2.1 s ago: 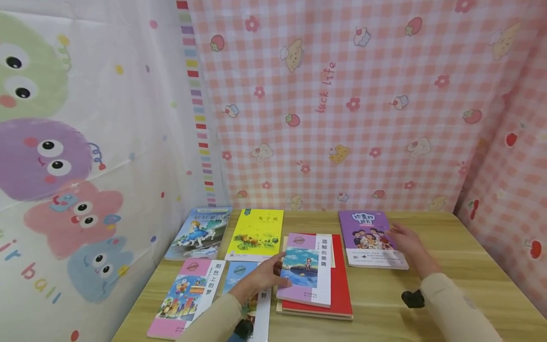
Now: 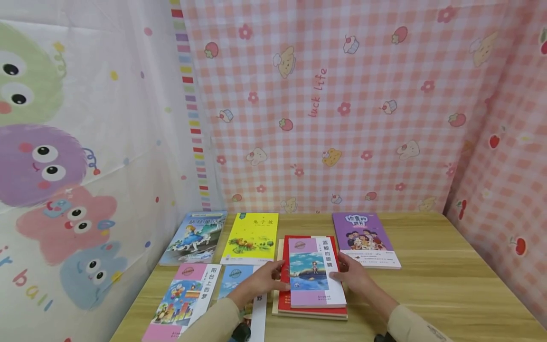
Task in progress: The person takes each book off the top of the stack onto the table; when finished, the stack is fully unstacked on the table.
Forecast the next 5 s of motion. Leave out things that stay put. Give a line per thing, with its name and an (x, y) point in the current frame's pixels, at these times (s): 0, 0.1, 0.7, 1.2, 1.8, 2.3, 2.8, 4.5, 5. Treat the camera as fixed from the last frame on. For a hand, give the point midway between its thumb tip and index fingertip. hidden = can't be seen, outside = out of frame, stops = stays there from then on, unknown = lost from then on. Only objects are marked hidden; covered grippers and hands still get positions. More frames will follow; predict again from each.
pink and white book with blue sea picture: (315, 271) (317, 271) (323, 273) (327, 273) (331, 272) (340, 264) (354, 254) hidden hidden
right hand: (330, 258) (331, 259) (337, 265) (339, 265) (344, 261) (353, 252) (367, 244) unknown

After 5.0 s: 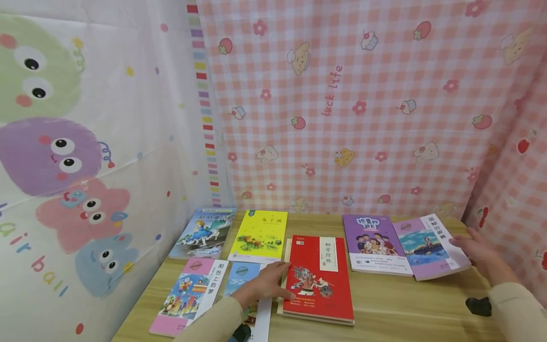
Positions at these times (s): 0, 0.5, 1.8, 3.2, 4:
red book with white title strip: (319, 277) (319, 277) (315, 282) (340, 285) (367, 289)

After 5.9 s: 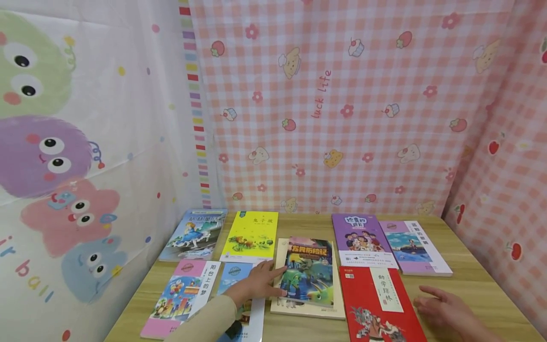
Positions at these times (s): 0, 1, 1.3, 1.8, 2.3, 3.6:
right hand: (410, 288) (354, 259) (337, 258) (332, 261) (330, 258) unknown

